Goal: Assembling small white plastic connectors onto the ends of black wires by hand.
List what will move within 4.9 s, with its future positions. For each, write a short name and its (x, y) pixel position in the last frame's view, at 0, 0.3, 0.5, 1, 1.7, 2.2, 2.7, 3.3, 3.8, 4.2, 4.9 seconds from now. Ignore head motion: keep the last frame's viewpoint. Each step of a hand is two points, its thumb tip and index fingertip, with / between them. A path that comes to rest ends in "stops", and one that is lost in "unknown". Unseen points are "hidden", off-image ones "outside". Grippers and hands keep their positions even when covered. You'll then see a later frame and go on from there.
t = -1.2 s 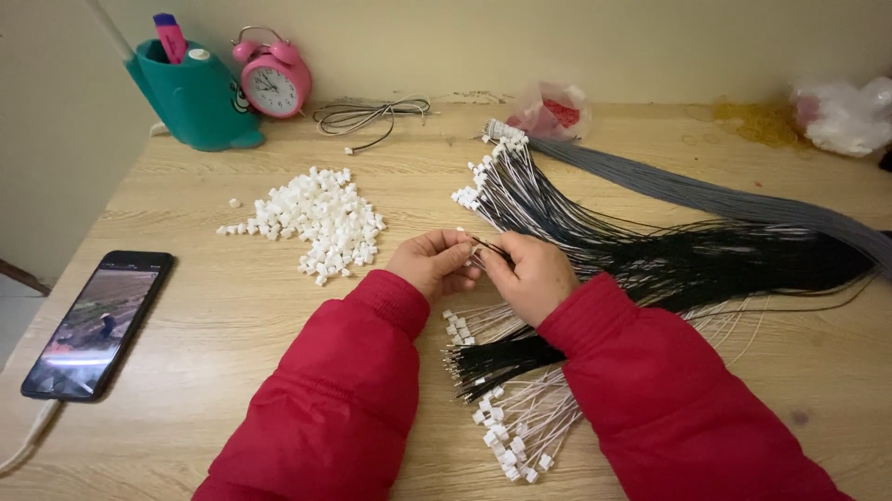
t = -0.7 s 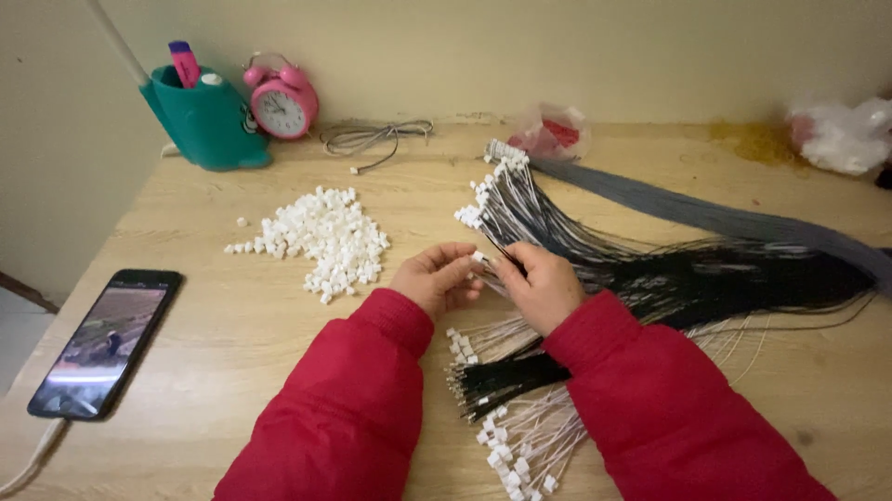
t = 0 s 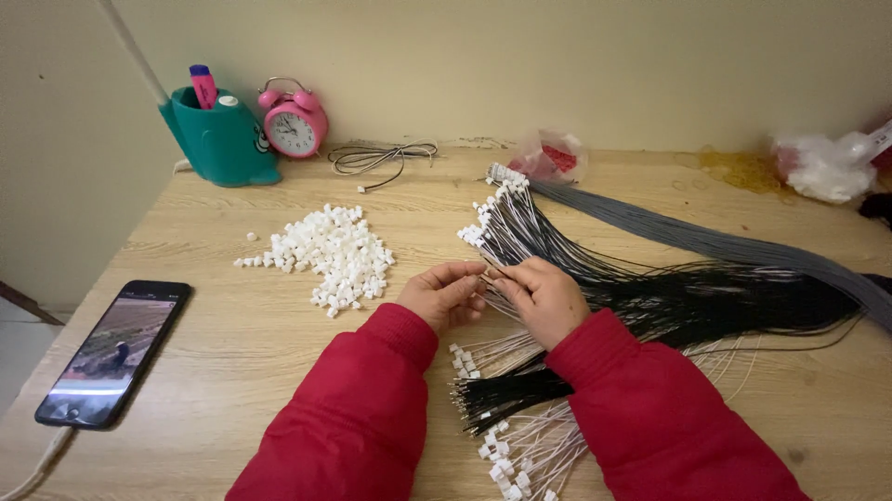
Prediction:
right hand: (498, 279)/(492, 275) (503, 284)/(492, 279) (497, 292)/(490, 279) (497, 278)/(488, 275) (494, 285)/(494, 283) (495, 288)/(495, 284) (495, 287)/(496, 286) (499, 284)/(500, 285) (501, 289)/(501, 294) stops

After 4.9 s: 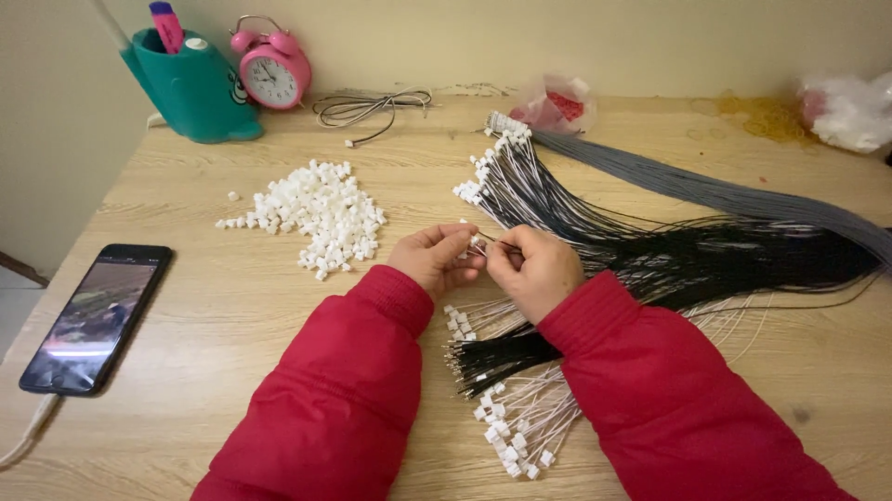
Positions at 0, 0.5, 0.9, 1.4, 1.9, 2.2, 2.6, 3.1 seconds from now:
right hand: (492, 251)/(498, 253) (491, 246)/(499, 249) (487, 246)/(495, 251) (488, 248)/(494, 251) (501, 233)/(504, 231) (498, 232)/(501, 226) (496, 236)/(495, 232) (498, 240)/(495, 244)

